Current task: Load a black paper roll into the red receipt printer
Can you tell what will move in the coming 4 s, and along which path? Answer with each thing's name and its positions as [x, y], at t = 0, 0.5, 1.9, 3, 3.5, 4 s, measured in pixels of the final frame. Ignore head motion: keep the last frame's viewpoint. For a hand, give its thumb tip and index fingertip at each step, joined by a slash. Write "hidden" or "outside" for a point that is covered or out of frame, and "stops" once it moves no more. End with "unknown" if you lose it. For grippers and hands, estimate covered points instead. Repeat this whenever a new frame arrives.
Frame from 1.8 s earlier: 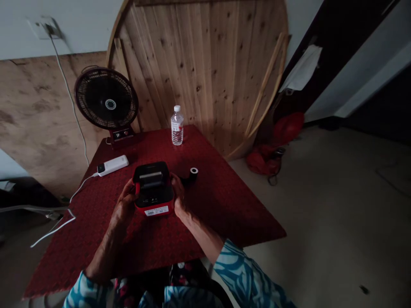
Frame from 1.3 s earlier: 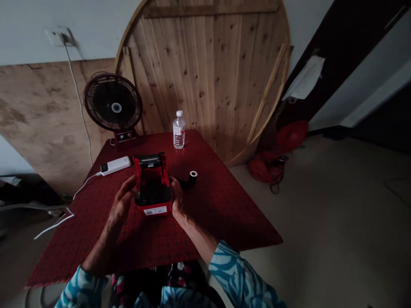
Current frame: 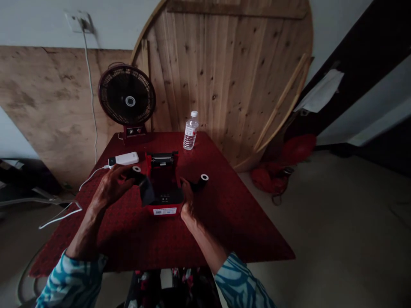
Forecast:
black paper roll with white core: [136, 175] [126, 186] stops
black paper roll with white core: [204, 181] [204, 181] [160, 205] [160, 180] [160, 181] [163, 184]
left hand: [136, 179]/[137, 168] [128, 191]/[128, 183] [151, 206]/[158, 212] [162, 181]/[164, 183] [161, 193]/[164, 196] [161, 206]/[167, 206]
right hand: [185, 183]/[177, 178] [183, 186]/[177, 180] [166, 221]/[157, 200] [195, 190]/[192, 185] [193, 191]/[192, 187] [186, 153]/[174, 160]

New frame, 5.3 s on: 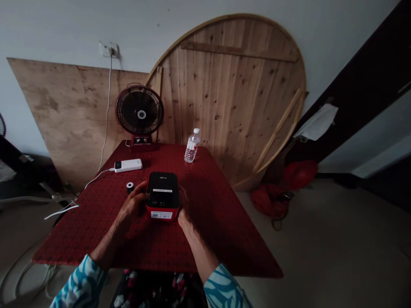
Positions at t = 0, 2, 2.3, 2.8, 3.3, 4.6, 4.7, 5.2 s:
black paper roll with white core: [130, 188] [130, 188] [130, 188] [130, 188] [130, 188] [157, 184] [160, 183] [161, 182]
black paper roll with white core: hidden hidden hidden [184, 187] [209, 189] [204, 195] stops
right hand: [180, 191]/[174, 186] [181, 189]/[175, 185] [181, 189]/[176, 185] [181, 192]/[184, 180] [203, 192]/[205, 183] [205, 201]/[210, 186] [208, 199]/[216, 186] [208, 197]/[213, 187]

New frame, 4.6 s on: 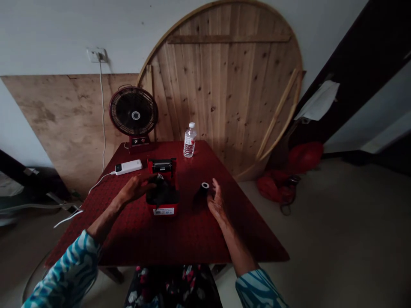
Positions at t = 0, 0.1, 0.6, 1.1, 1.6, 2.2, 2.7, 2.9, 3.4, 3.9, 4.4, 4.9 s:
black paper roll with white core: [157, 182] [161, 182] [162, 180] [163, 185] [162, 184] hidden hidden hidden hidden [162, 186] [152, 185] [143, 183]
left hand: [155, 186]/[158, 178] [156, 185]/[163, 178] [162, 186]/[166, 187] [158, 194]/[160, 193] [159, 203]/[163, 204] [147, 185]/[148, 181] [150, 185]/[150, 176] [148, 187]/[151, 177] [150, 191]/[151, 176] [148, 192]/[148, 176] [161, 182]/[166, 185] [161, 184]/[167, 183]
right hand: [207, 194]/[211, 179] [210, 192]/[217, 179] [210, 190]/[214, 180] [211, 191]/[215, 180] [189, 171]/[189, 163] [177, 180]/[176, 175] [177, 180]/[178, 175] [181, 183]/[177, 178] stops

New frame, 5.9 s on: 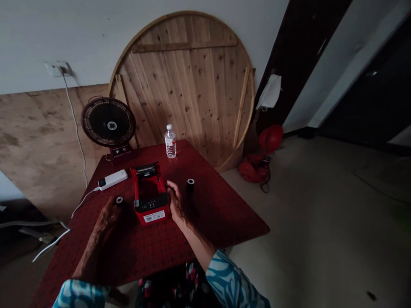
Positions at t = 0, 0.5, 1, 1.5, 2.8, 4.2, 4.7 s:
black paper roll with white core: [191, 186] [192, 185] [170, 194] [145, 191] [150, 191] hidden hidden
left hand: [121, 207]/[120, 200] [114, 201]/[113, 190] [143, 196]/[149, 192] [142, 195]/[142, 187] [151, 209]/[151, 203] [136, 197]/[137, 191] [138, 192]/[135, 183]

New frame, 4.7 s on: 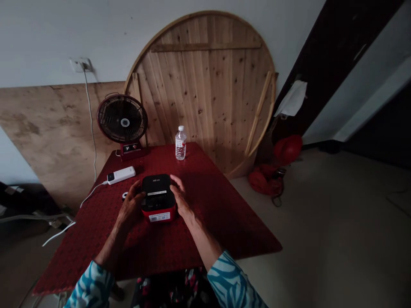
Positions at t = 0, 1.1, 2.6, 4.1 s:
black paper roll with white core: hidden [155, 191] [155, 189] [192, 187]
left hand: [144, 190]/[142, 180] [143, 198]/[142, 184] [125, 203]/[127, 192] [122, 195]/[131, 193]

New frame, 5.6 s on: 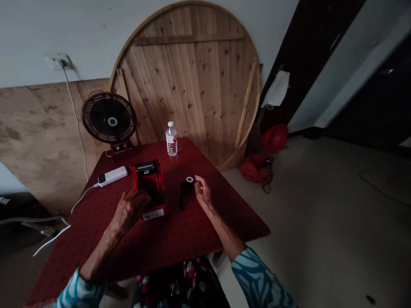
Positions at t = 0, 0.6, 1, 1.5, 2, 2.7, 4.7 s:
left hand: [147, 199]/[151, 200] [149, 207]/[152, 205] [148, 207]/[153, 205] [138, 190]/[136, 180] [137, 191]/[135, 181] [136, 199]/[135, 184] [152, 187]/[155, 187]
right hand: [195, 184]/[193, 177] [156, 161]/[152, 161] [162, 178]/[157, 178] [164, 186]/[162, 176] [163, 186]/[161, 176] [171, 191]/[168, 184] [171, 191]/[166, 186]

